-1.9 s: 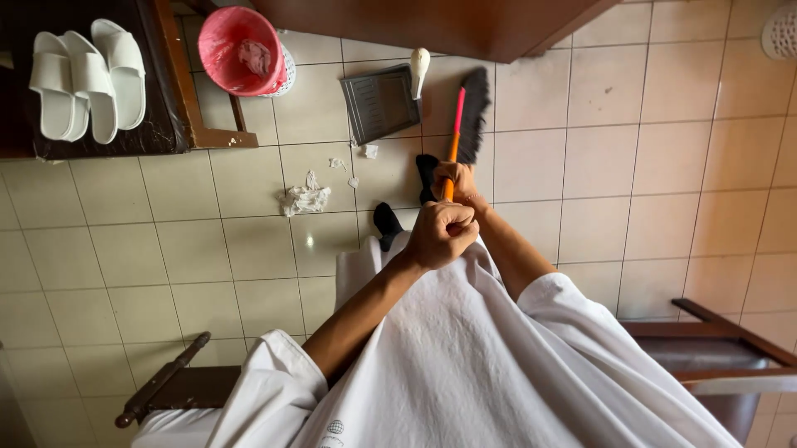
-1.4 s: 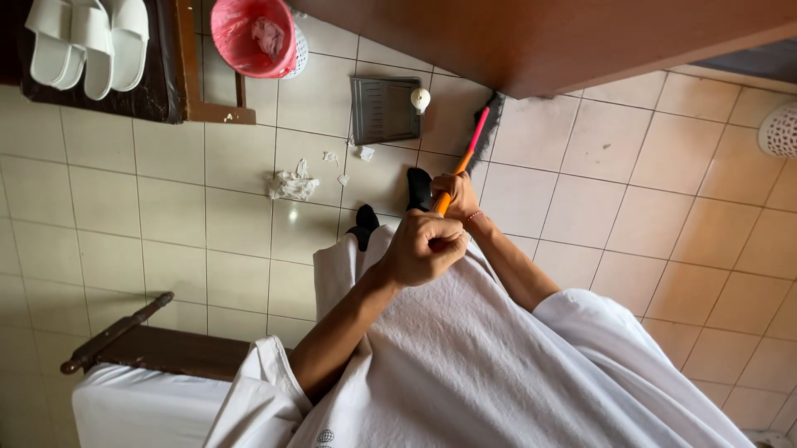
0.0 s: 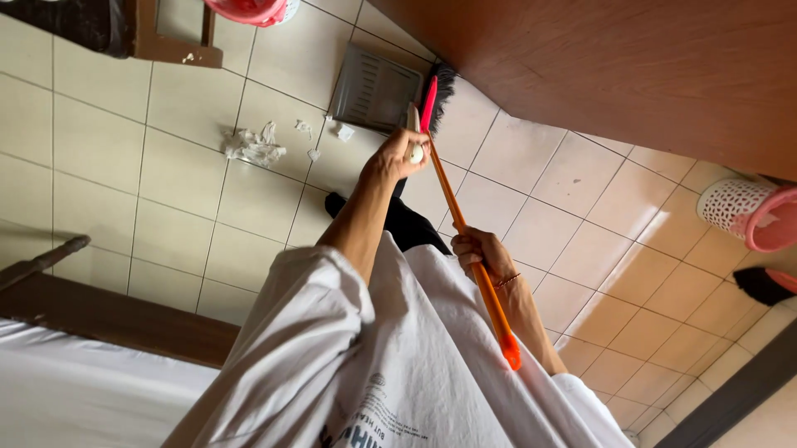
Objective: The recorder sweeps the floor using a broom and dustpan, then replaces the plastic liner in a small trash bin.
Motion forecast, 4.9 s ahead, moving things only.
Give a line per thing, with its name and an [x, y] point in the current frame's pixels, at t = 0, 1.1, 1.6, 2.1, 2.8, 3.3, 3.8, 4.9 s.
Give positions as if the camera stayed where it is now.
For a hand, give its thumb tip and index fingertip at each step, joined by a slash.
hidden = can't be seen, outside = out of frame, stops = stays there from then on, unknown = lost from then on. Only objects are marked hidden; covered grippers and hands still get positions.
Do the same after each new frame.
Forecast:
orange-handled broom with pink head: [447, 193] [391, 226] [359, 240] [341, 233] [275, 339] [274, 280] [211, 309] [116, 230]
gray dustpan with white handle: [377, 93] [278, 239] [248, 272] [259, 274] [248, 278] [247, 277] [232, 279] [146, 244]
left hand: [425, 135]/[426, 136] [271, 360]/[280, 350] [259, 374]/[271, 367] [260, 365]/[273, 360] [258, 358]/[266, 353] [251, 364]/[259, 360] [238, 357]/[243, 354] [137, 318]/[137, 320]
right hand: [464, 227]/[457, 225] [397, 247]/[397, 249] [380, 254]/[382, 260] [353, 238]/[358, 246] [318, 359]/[315, 349] [301, 295]/[301, 285] [240, 312]/[239, 308] [138, 232]/[147, 242]

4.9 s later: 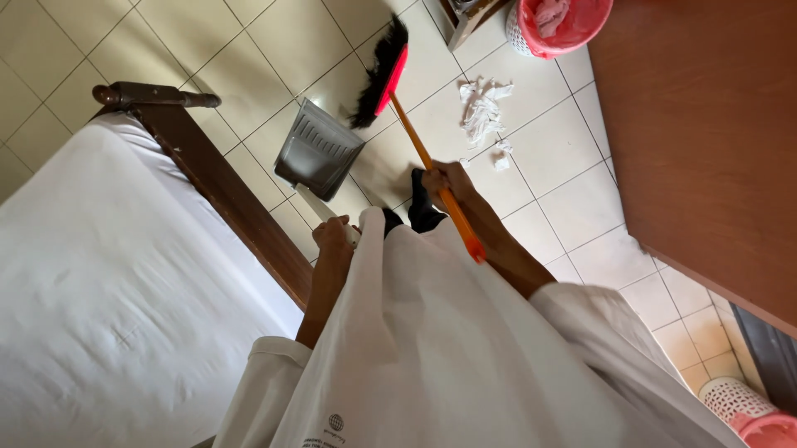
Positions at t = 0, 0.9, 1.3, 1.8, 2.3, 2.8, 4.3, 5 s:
orange-handled broom with pink head: [420, 147] [424, 158] [443, 192] [446, 178] [423, 210] [467, 219] [540, 256] [544, 195]
gray dustpan with white handle: [319, 151] [321, 117] [320, 103] [341, 96] [344, 109] [352, 115] [415, 179] [422, 105]
left hand: [346, 221]/[340, 221] [322, 189]/[316, 187] [307, 176]/[310, 176] [311, 168]/[307, 166] [319, 167]/[312, 164] [329, 177]/[328, 178] [399, 228]/[393, 227] [407, 157]/[405, 158]
right hand: [433, 160]/[440, 173] [431, 174]/[435, 188] [448, 214]/[448, 227] [448, 191]/[447, 201] [432, 235]/[429, 236] [466, 253]/[463, 240] [543, 288]/[541, 285] [544, 239]/[550, 227]

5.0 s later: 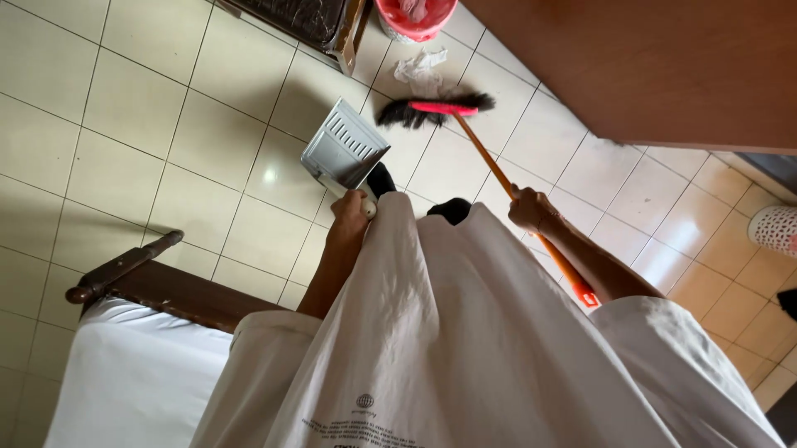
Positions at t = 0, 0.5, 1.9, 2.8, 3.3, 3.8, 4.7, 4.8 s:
orange-handled broom with pink head: [492, 164] [477, 182] [498, 135] [472, 150] [501, 167] [450, 181] [441, 191] [444, 190]
gray dustpan with white handle: [345, 147] [345, 134] [368, 122] [362, 115] [358, 128] stops
crumpled white tissue paper: [422, 71] [422, 71] [406, 81] [400, 103] [387, 114] [380, 114] [359, 144] [358, 144]
left hand: [360, 198]/[359, 198] [368, 195]/[368, 180] [369, 152]/[365, 153] [366, 145]/[363, 145] [362, 156]/[357, 157] [358, 160]/[352, 159] [355, 163]/[351, 163] [351, 167]/[346, 167]
right hand: [514, 202]/[514, 187] [497, 213]/[499, 200] [527, 182]/[530, 163] [505, 201]/[502, 181] [527, 215]/[521, 206] [468, 205]/[464, 189] [478, 223]/[469, 209] [488, 229]/[477, 218]

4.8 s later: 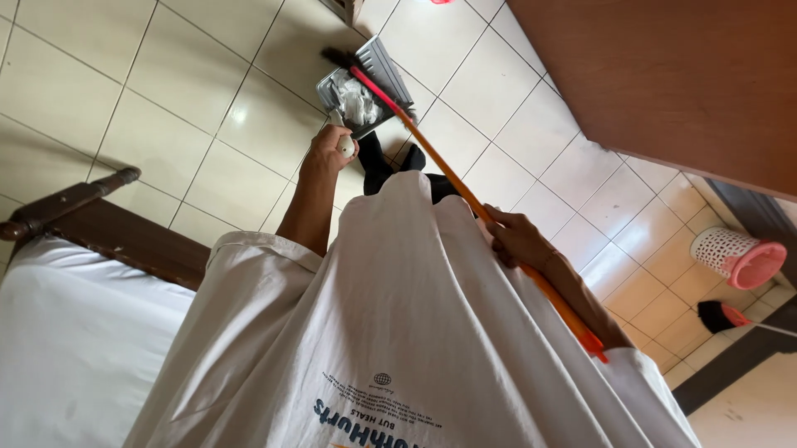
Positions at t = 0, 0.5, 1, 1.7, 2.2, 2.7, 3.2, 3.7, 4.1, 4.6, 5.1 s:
orange-handled broom with pink head: [451, 177] [513, 166] [597, 88] [559, 122] [465, 117] [424, 150] [452, 161] [431, 169] [423, 155] [507, 134] [526, 178]
gray dustpan with white handle: [365, 88] [346, 115] [380, 128] [393, 138] [351, 133] [324, 130] [318, 149] [324, 168] [328, 175] [336, 154] [370, 122]
crumpled white tissue paper: [355, 101] [337, 121] [353, 137] [372, 143] [349, 134] [331, 127] [325, 144] [326, 165] [328, 173] [332, 152] [359, 123]
left hand: [348, 129]/[342, 127] [327, 174]/[327, 178] [381, 178]/[378, 179] [382, 199]/[383, 198] [349, 169]/[347, 169] [327, 166]/[325, 164] [328, 192]/[328, 191] [330, 221]/[333, 220] [330, 222]/[331, 220] [332, 209]/[335, 208] [352, 182]/[357, 182]
right hand: [489, 226]/[479, 212] [556, 196]/[538, 183] [608, 112]/[604, 123] [598, 142]/[577, 135] [491, 138]/[482, 124] [460, 178]/[456, 166] [505, 193]/[495, 178] [468, 189]/[455, 179] [441, 168]/[431, 160] [529, 159]/[523, 150] [550, 207]/[541, 188]

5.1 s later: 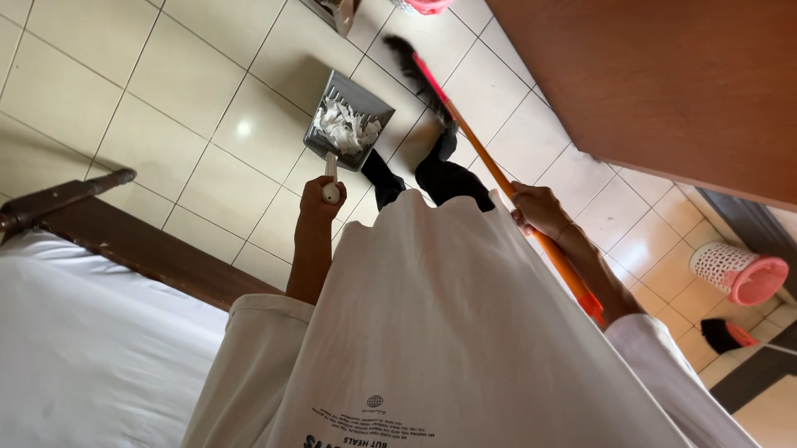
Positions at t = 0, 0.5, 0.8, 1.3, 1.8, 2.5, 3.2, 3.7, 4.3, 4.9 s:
orange-handled broom with pink head: [494, 172] [558, 134] [570, 125] [585, 122] [609, 123] [693, 86] outside outside outside outside
gray dustpan with white handle: [349, 121] [401, 93] [444, 81] [493, 65] [507, 70] [537, 22] outside outside outside outside
crumpled white tissue paper: [345, 126] [398, 98] [440, 84] [488, 71] [501, 73] [528, 25] outside outside outside outside
left hand: [330, 179]/[336, 179] [376, 144]/[376, 147] [413, 126]/[411, 128] [455, 118]/[451, 121] [467, 112]/[461, 118] [498, 90]/[501, 60] outside outside outside outside
right hand: [517, 200]/[510, 183] [568, 164]/[556, 173] [584, 158]/[574, 167] [596, 152]/[585, 148] [618, 161]/[604, 144] [716, 95]/[713, 92] outside unknown

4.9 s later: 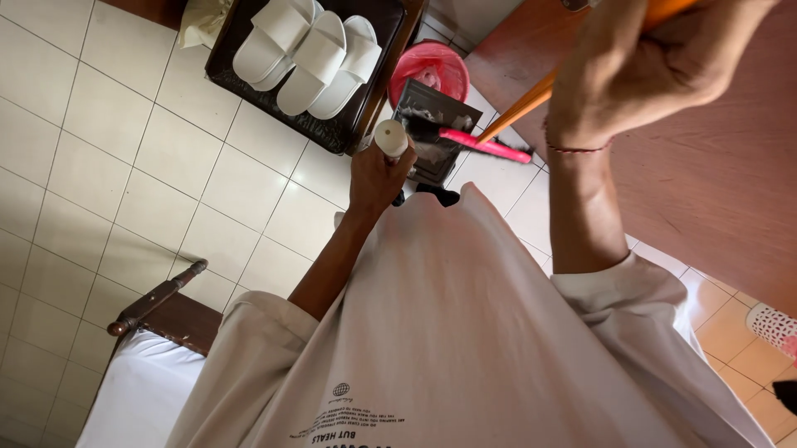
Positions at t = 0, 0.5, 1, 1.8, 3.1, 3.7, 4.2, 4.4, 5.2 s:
orange-handled broom with pink head: [523, 106] [465, 112] [482, 77] hidden [544, 187] [620, 183] [570, 211] [555, 220] [527, 248]
gray dustpan with white handle: [433, 129] [423, 130] [419, 132] [417, 126] [405, 173] [458, 221] [456, 196] [450, 191] [434, 190]
crumpled white tissue paper: [430, 129] [424, 113] [416, 92] [427, 87] stops
left hand: [414, 150]/[404, 145] [420, 157]/[411, 150] [414, 152]/[405, 147] [417, 158]/[405, 154] [406, 228]/[392, 217] [479, 261]/[464, 263] [477, 231]/[461, 224] [476, 219]/[461, 212] [459, 224]/[443, 213]
right hand: outside outside/[501, 23] outside unknown

